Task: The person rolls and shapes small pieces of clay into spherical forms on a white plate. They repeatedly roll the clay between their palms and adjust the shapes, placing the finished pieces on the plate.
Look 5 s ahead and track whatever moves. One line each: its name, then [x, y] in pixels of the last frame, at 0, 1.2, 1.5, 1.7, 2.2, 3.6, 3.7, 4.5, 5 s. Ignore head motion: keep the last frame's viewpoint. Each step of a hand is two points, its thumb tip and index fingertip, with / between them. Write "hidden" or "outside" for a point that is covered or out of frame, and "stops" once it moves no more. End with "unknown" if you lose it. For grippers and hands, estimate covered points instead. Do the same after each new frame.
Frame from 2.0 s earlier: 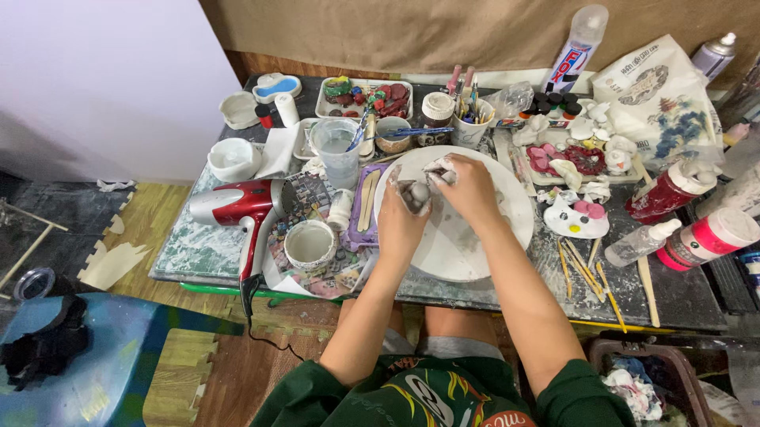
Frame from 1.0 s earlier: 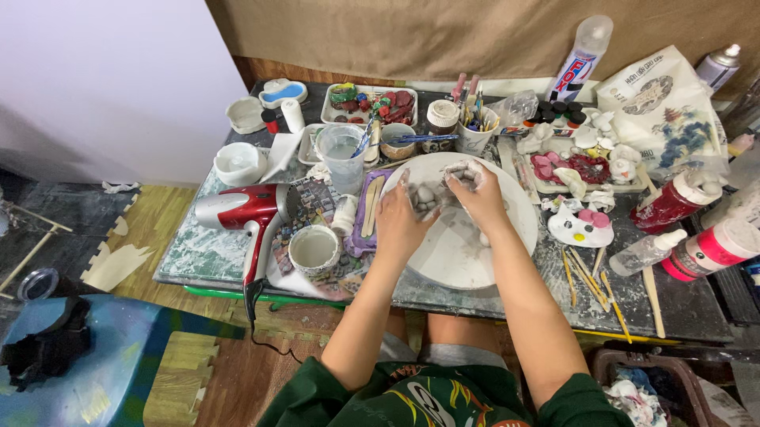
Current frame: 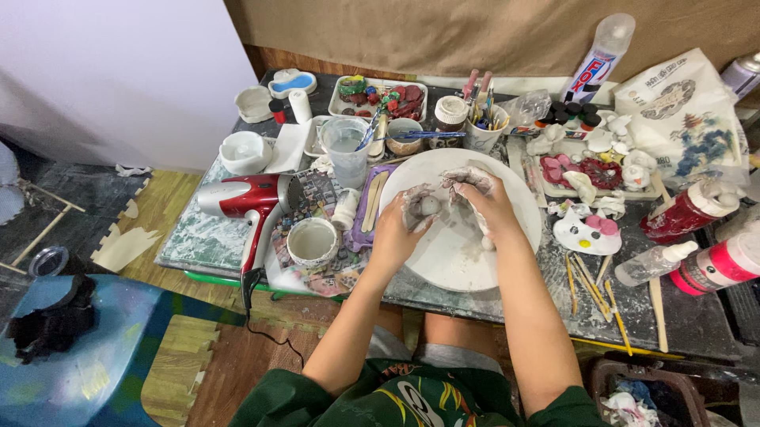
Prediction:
right hand: [457, 185]/[450, 175] [441, 189]/[439, 174] [438, 194]/[438, 181] [438, 193]/[438, 180] [437, 193]/[437, 182] [442, 193]/[439, 182] stops

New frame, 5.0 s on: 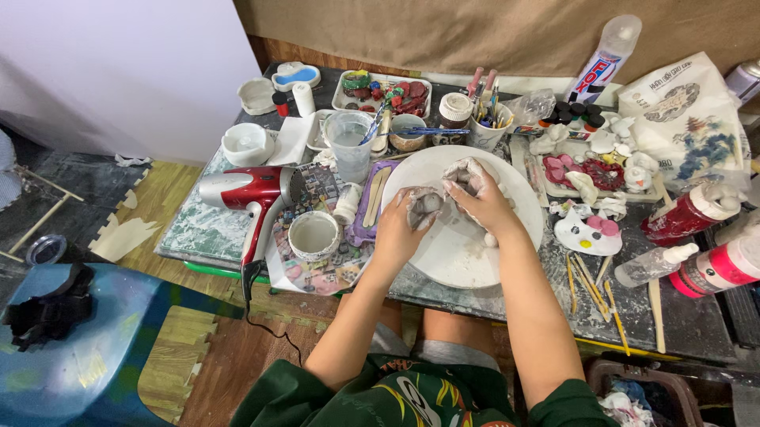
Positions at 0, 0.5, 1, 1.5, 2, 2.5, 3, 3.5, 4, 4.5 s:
left hand: [434, 216]/[421, 195] [436, 216]/[421, 184] [436, 218]/[417, 175] [436, 217]/[418, 176] [435, 218]/[418, 175] [436, 216]/[427, 189] [436, 217]/[430, 193] [435, 206]/[426, 194] [436, 203]/[423, 188] [437, 199]/[418, 186]
right hand: [448, 187]/[449, 178] [441, 192]/[444, 177] [437, 196]/[440, 176] [437, 196]/[439, 176] [438, 199]/[437, 177] [450, 189]/[447, 169] [444, 188]/[451, 166] [450, 181]/[453, 172] stops

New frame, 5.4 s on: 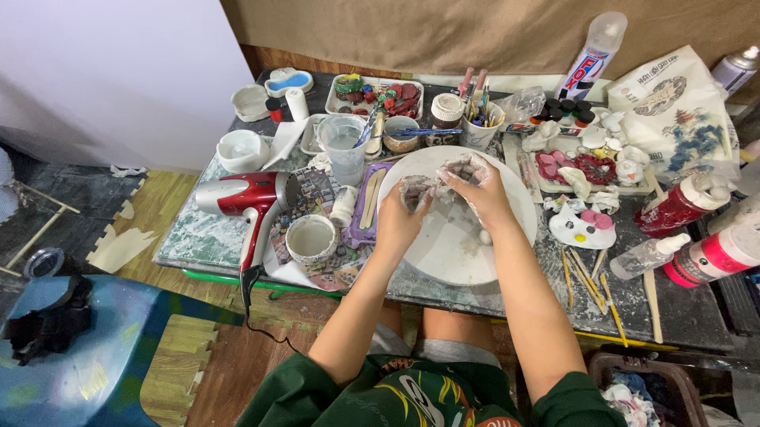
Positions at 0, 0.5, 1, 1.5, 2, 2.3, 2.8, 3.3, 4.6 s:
left hand: [431, 195]/[420, 182] [425, 190]/[415, 179] [435, 213]/[419, 166] [428, 202]/[411, 178] [421, 189]/[414, 176] [418, 189]/[412, 177] [409, 193]/[405, 181] [405, 200]/[399, 185] [431, 193]/[422, 157]
right hand: [445, 178]/[449, 166] [447, 176]/[450, 164] [448, 173]/[448, 166] [450, 169]/[444, 164] [448, 176]/[442, 159] [445, 176]/[437, 162] [453, 160]/[447, 150] [439, 201]/[447, 179] [498, 223]/[500, 204]

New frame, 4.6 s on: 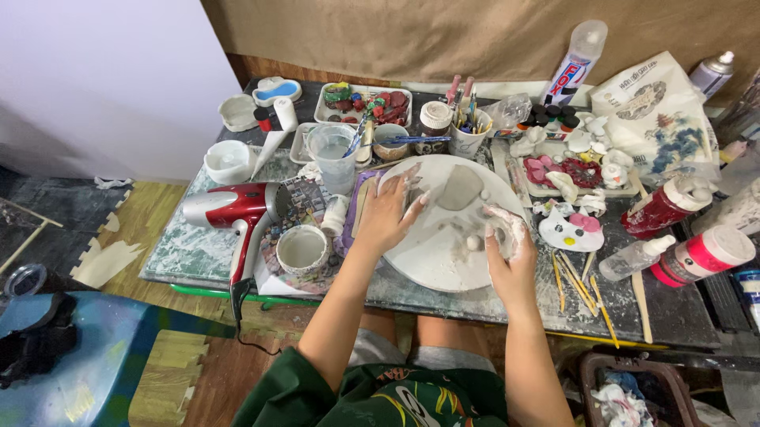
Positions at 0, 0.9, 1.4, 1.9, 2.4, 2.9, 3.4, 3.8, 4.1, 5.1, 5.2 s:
gray clay ball: [474, 242] [474, 242] [474, 242] [474, 242] [464, 250] [440, 244] [443, 247] [442, 245] [444, 248] [445, 257] [447, 257]
gray clay ball: [495, 237] [495, 237] [495, 237] [495, 237] [485, 245] [463, 250] [463, 249] [464, 249] hidden hidden hidden
left hand: [423, 200]/[413, 165] [430, 241]/[424, 214] [414, 246]/[419, 222] [470, 261]/[461, 227] [461, 262]/[462, 222] [438, 257]/[436, 226] [438, 258]/[436, 238] [438, 257]/[435, 236] [443, 259]/[439, 237] [439, 269]/[443, 246] [439, 268]/[439, 243]
right hand: [489, 229]/[491, 211] [481, 256]/[486, 232] [470, 257]/[476, 234] [516, 255]/[525, 236] [484, 258]/[502, 235] [467, 266]/[474, 243] [467, 270]/[474, 244] [467, 271]/[471, 249] [463, 273]/[469, 249] [440, 266]/[447, 247] [445, 265]/[455, 246]

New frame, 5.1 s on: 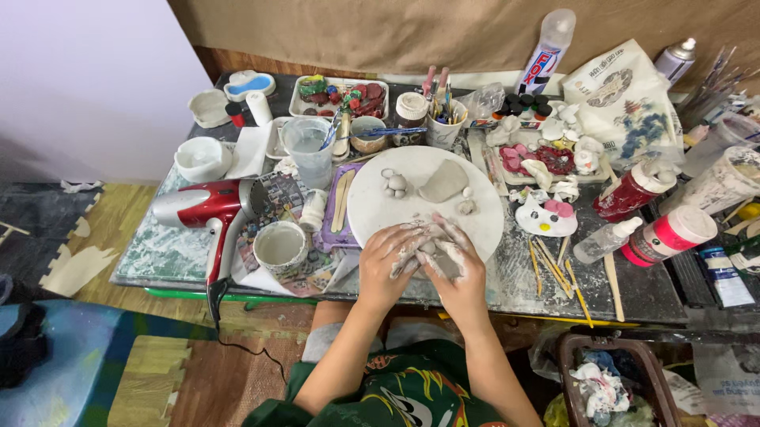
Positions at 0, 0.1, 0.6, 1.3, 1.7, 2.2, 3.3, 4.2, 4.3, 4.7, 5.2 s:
gray clay ball: [426, 247] [428, 246] [435, 261] [430, 257] [419, 257] [435, 257] hidden hidden hidden hidden hidden
left hand: [421, 259]/[424, 236] [421, 259]/[420, 234] [408, 260]/[426, 230] [413, 255]/[437, 238] [423, 265]/[425, 244] [441, 286]/[436, 238] [365, 224]/[412, 191] [398, 291]/[407, 214] [384, 236]/[413, 186] [374, 224]/[439, 216] [413, 286]/[412, 208]
right hand: [422, 256]/[428, 237] [427, 255]/[435, 236] [438, 270]/[431, 257] [436, 258]/[427, 252] [429, 256]/[424, 247] [441, 257]/[433, 248] [417, 255]/[448, 210] [400, 299]/[404, 217] [376, 299]/[366, 248] [425, 250]/[426, 209] [413, 312]/[415, 237]

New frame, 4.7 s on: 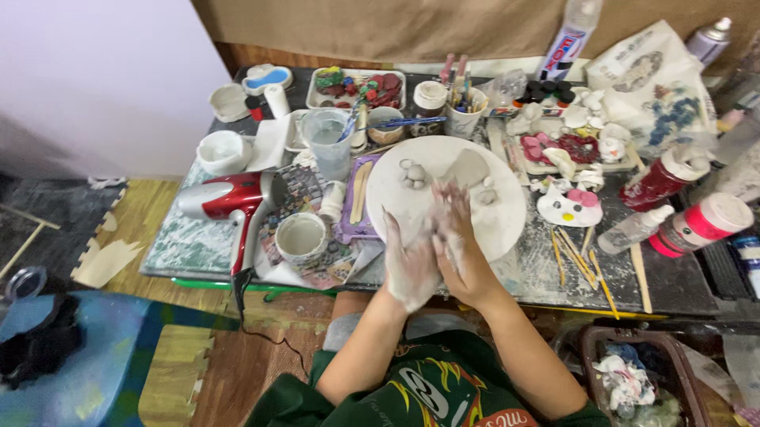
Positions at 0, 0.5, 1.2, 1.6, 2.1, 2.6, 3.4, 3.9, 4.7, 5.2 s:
left hand: [386, 215]/[451, 205] [426, 276]/[423, 197] [394, 198]/[432, 169] [406, 217]/[432, 188] [387, 200]/[443, 171] [380, 205]/[431, 169] [397, 207]/[428, 182] [411, 223]/[454, 223] [407, 200]/[437, 172] [434, 252]/[437, 204]
right hand: [438, 239]/[437, 198] [425, 302]/[426, 225] [397, 289]/[396, 224] [443, 231]/[456, 174] [414, 271]/[415, 212] [456, 232]/[484, 184] [407, 263]/[424, 200] [453, 239]/[447, 199] [397, 273]/[398, 218] [427, 260]/[422, 203]

